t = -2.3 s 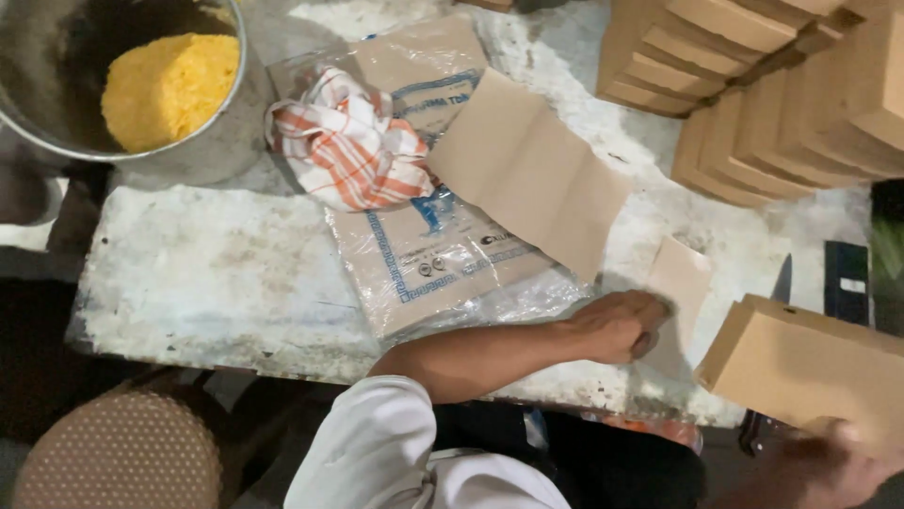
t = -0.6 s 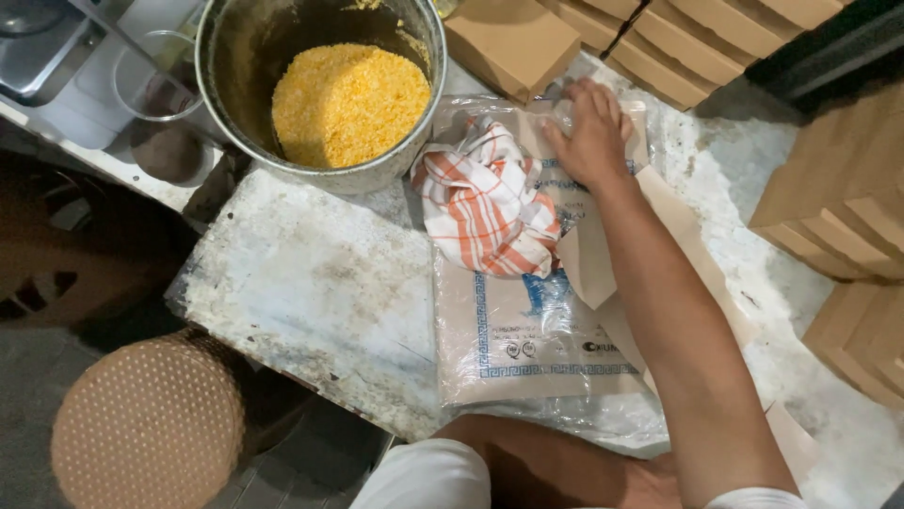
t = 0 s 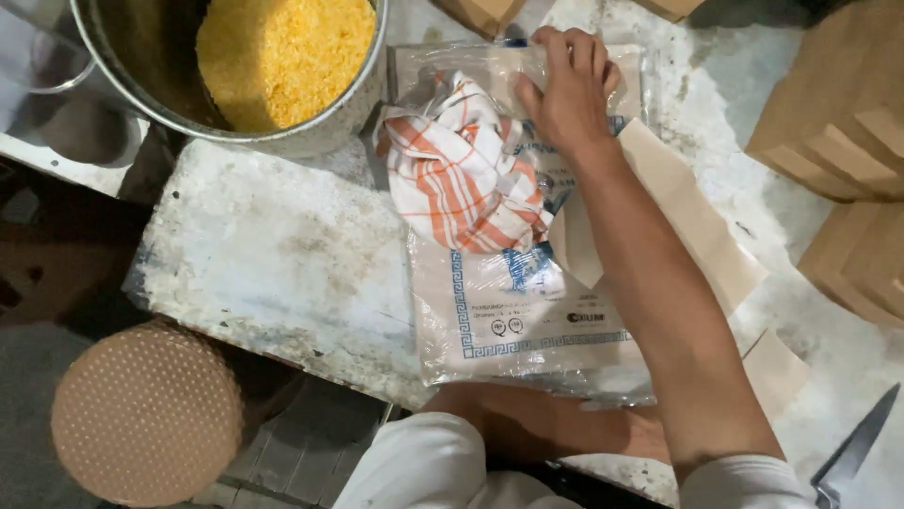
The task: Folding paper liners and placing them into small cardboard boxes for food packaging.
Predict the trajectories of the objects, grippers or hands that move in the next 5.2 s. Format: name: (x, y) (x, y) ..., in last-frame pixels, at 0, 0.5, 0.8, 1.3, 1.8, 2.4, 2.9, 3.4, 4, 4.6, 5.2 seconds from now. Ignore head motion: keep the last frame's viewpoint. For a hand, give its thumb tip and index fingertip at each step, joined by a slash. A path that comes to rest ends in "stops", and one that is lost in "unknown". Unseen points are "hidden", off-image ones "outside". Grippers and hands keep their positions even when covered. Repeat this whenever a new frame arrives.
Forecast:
brown cardboard box: outside outside outside outside outside outside outside outside (738, 484) outside (761, 457)
right hand: (523, 81)/(533, 41) (489, 81)/(483, 20) (492, 71)/(490, 22) (677, 339)/(677, 276) outside outside (815, 492)/outside outside outside outside outside

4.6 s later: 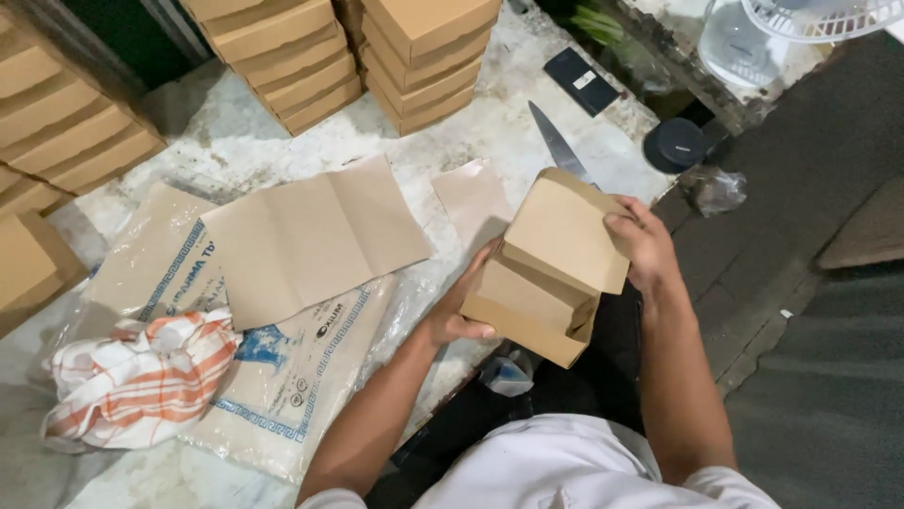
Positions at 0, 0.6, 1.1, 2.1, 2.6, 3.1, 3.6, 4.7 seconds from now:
brown cardboard box: (544, 271) (499, 231) (570, 212) (632, 189) (531, 212) (530, 210) (528, 205) (525, 218)
small glossy paper liner: (472, 201) (472, 201) (472, 201) (465, 208) (526, 245) (514, 278) (493, 289) (527, 254)
left hand: (506, 339)/(504, 231) (468, 289)/(438, 205) (510, 292)/(480, 223) (438, 243)/(437, 242) (489, 272)/(490, 292) (480, 272)/(465, 281) (454, 272)/(448, 271) (517, 293)/(491, 287)
right hand: (605, 223)/(610, 200) (587, 256)/(590, 222) (612, 257)/(636, 207) (646, 246)/(687, 212) (580, 267)/(587, 224) (582, 257)/(594, 231) (552, 283)/(559, 241) (576, 241)/(576, 211)

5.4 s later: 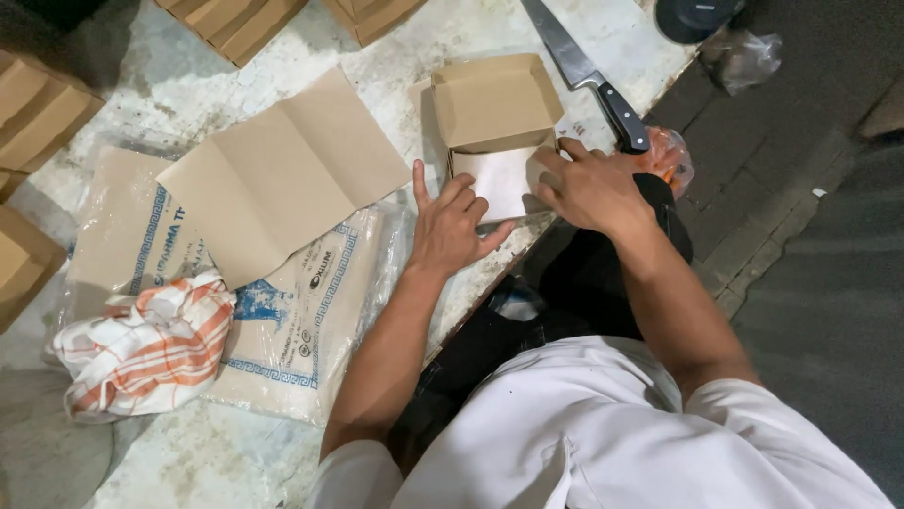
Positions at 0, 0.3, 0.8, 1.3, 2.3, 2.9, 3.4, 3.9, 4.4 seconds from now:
brown cardboard box: (499, 137) (495, 142) (491, 141) (470, 153) (523, 176) (557, 159) (324, 109) (20, 204) outside
left hand: (511, 217)/(479, 217) (512, 219)/(479, 217) (455, 176)/(418, 145) (432, 171)/(397, 145) (518, 249)/(518, 204) (527, 227)/(509, 163) (512, 184)/(515, 177) (523, 158)/(527, 164) (517, 169)/(517, 175)
right hand: (542, 185)/(540, 156) (540, 197)/(553, 184) (520, 225)/(548, 144) (543, 205)/(570, 139) (578, 194)/(586, 135) (616, 144)/(621, 126) (374, 108)/(349, 83) (3, 216)/(21, 201) (19, 232)/(27, 221)

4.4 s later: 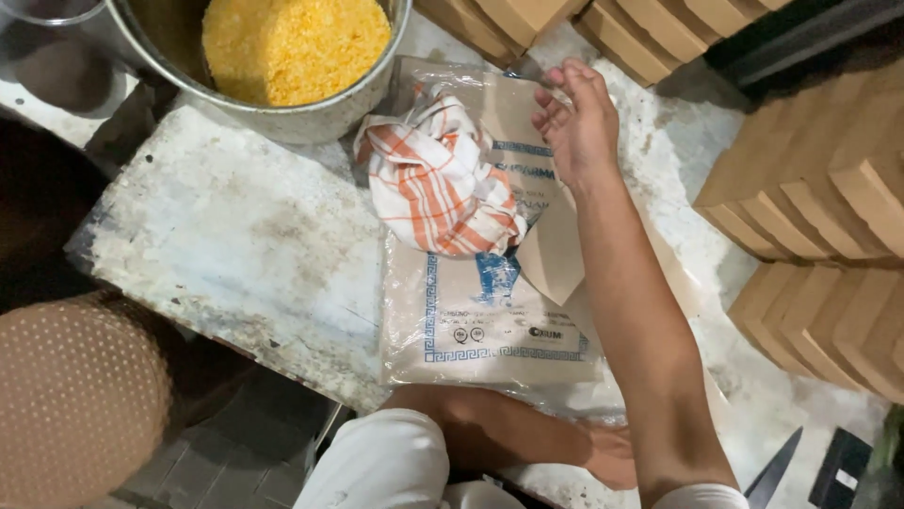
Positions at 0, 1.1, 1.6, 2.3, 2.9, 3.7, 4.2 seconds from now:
left hand: (635, 469)/(629, 470) (635, 478)/(640, 474) (641, 492)/(631, 473) outside/(727, 464) outside (665, 421)/(668, 360) (693, 499)/(694, 415)
right hand: (567, 69)/(566, 63) (646, 276)/(684, 230) (873, 351)/outside (700, 501)/outside outside outside outside

